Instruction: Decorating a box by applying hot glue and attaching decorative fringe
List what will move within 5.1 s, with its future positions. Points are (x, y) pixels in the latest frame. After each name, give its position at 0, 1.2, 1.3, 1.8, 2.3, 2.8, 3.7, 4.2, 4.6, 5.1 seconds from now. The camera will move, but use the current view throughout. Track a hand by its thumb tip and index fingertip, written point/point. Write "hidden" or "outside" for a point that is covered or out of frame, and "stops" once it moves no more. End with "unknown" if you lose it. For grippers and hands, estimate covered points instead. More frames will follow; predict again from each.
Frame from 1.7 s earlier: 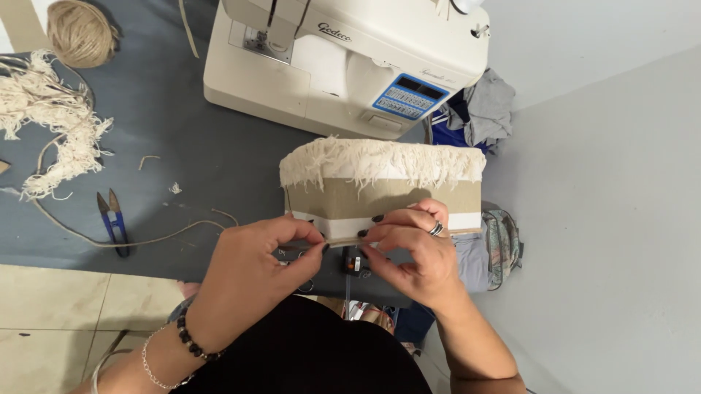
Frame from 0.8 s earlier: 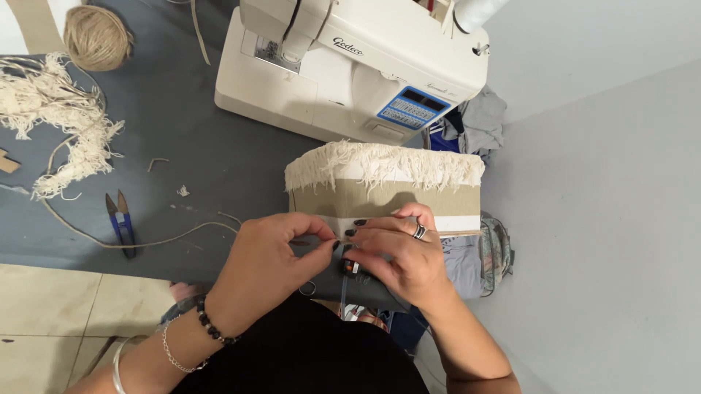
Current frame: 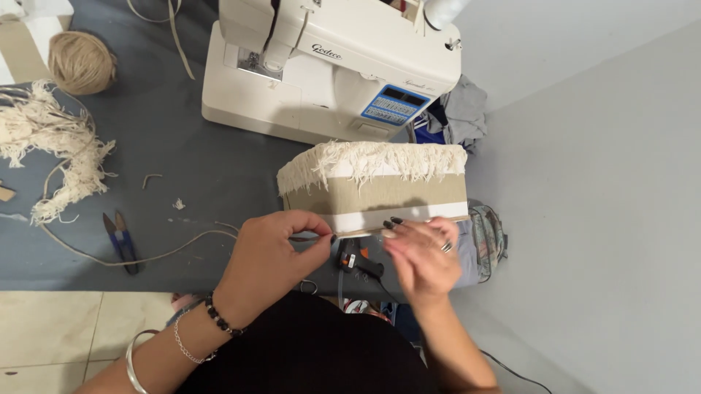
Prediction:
fringed beige and white box: (375, 188) (390, 188) (391, 189) (392, 185) (391, 186) (386, 183) (364, 180) (392, 183) (390, 182) (389, 189)
strand of jute twine: (202, 234) (211, 245) (210, 248) (208, 253) (200, 257) hidden hidden hidden hidden (216, 257)
left hand: (333, 242)/(329, 240) (321, 242)/(324, 238) (319, 241)/(322, 236) (314, 236)/(316, 233) (304, 238)/(305, 233) (295, 234)/(294, 229) (290, 231)/(287, 223) (302, 230)/(299, 226) (297, 236)/(294, 231) (312, 242)/(314, 235)
right hand: (377, 250)/(382, 239) (362, 246)/(383, 216) (363, 247)/(384, 216) (393, 226)/(398, 219) (403, 232)/(440, 202) (432, 226)/(468, 197) (458, 227)/(484, 196) (458, 221)/(465, 208) (465, 220)/(467, 211) (435, 240)/(452, 213)

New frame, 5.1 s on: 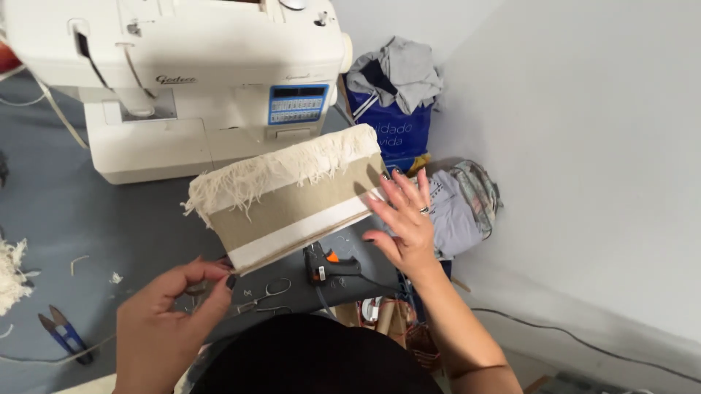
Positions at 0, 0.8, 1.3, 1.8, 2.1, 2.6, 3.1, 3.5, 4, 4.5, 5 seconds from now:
fringed beige and white box: (289, 197) (296, 197) (297, 195) (296, 197) (293, 197) (292, 197) (281, 197) (278, 198) (281, 202) (306, 190) (306, 190)
strand of jute twine: (96, 346) (97, 335) (93, 335) (91, 327) (91, 321) (64, 332) (29, 347) (22, 357) (22, 360) (74, 330) (17, 372)
left hand: (222, 283)/(222, 274) (228, 285)/(231, 274) (230, 284)/(232, 275) (232, 284)/(233, 277) (231, 286)/(235, 277) (233, 285)/(237, 275) (221, 281)/(232, 272) (213, 277)/(222, 272) (219, 283)/(226, 272) (224, 284)/(223, 272) (210, 288)/(223, 278)
right hand: (363, 232)/(368, 198) (348, 225)/(349, 219) (346, 225)/(373, 227) (330, 236)/(350, 236) (356, 252)/(382, 252) (286, 256)/(308, 254) (252, 272)/(264, 265) (243, 268)/(259, 264) (238, 274)/(242, 263) (279, 310)/(277, 300) (285, 307)/(267, 289)

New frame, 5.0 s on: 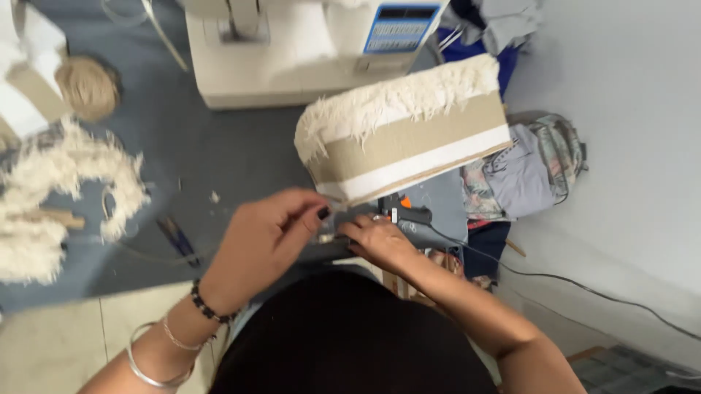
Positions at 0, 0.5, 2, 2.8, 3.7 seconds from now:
strand of jute twine: (181, 260) (89, 274) (174, 236) (178, 229) (163, 187)
silver metal scissors: (333, 236) (343, 238) (357, 222) (357, 226) (340, 228)
left hand: (320, 214)/(328, 207) (327, 204)/(327, 218) (332, 214)/(328, 224) (332, 210)/(327, 221) (281, 210)/(258, 143)
right hand: (355, 246)/(340, 227) (368, 269)/(360, 250) (374, 294)/(340, 256) (344, 291)/(351, 261) (381, 249)/(354, 210)

